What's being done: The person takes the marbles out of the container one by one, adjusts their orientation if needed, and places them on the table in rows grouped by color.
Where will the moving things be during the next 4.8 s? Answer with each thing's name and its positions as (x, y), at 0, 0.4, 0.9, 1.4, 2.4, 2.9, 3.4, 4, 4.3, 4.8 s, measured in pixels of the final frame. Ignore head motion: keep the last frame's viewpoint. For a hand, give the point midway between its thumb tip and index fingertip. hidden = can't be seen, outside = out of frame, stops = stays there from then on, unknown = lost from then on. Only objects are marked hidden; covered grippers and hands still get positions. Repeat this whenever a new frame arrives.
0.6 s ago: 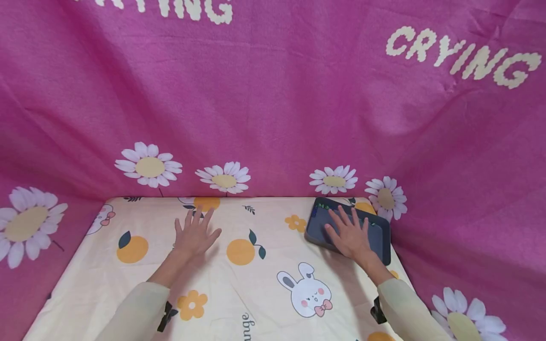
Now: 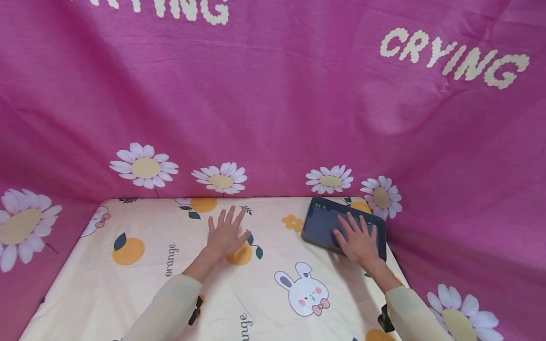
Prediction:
left hand: (252, 219) (267, 219) (282, 217) (293, 216) unknown

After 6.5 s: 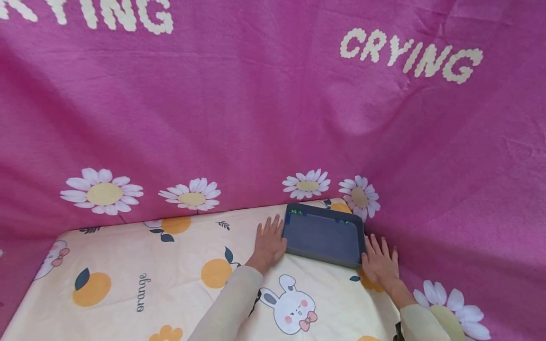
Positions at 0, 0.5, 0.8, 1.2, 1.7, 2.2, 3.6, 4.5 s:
dark gray rectangular tray: (323, 235) (317, 234) (309, 235) (300, 235) (289, 236) (276, 237) (251, 240) (245, 242)
right hand: (364, 242) (357, 240) (350, 240) (341, 238) (331, 237) (317, 235) (293, 236) unknown

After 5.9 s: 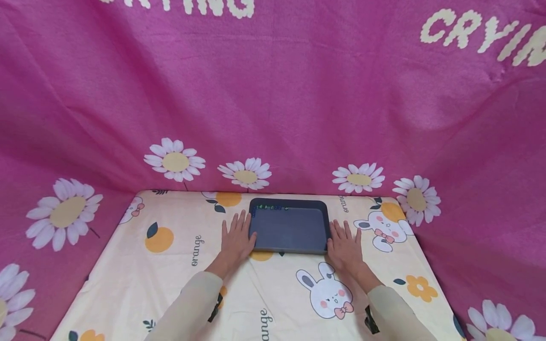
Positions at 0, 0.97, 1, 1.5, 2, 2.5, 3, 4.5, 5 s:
right hand: (330, 227) (330, 227) (330, 227) (330, 227) (320, 212) (303, 207) (295, 206) (288, 208) (287, 208)

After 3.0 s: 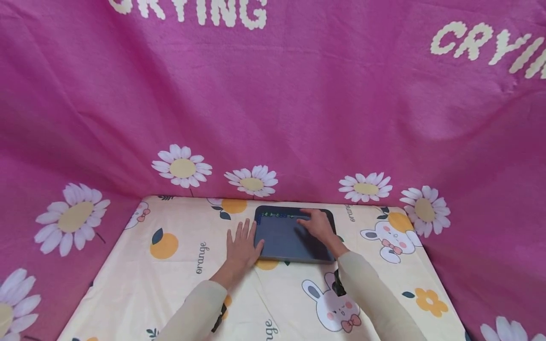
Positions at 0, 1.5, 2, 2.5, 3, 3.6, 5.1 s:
green glass marble: (290, 214) (290, 214) (290, 214) (291, 216) (292, 216) (289, 217) (271, 265)
right hand: (301, 213) (293, 215) (293, 215) (293, 214) (294, 214) (291, 215) (275, 262)

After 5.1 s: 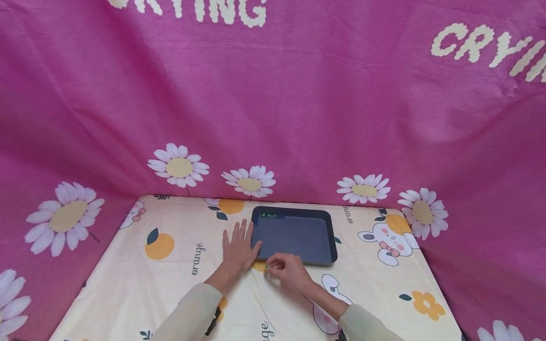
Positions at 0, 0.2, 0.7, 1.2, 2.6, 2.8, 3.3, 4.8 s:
right hand: (272, 263) (269, 268) (267, 271) (267, 273) (267, 272) (269, 267) (276, 236) (273, 214)

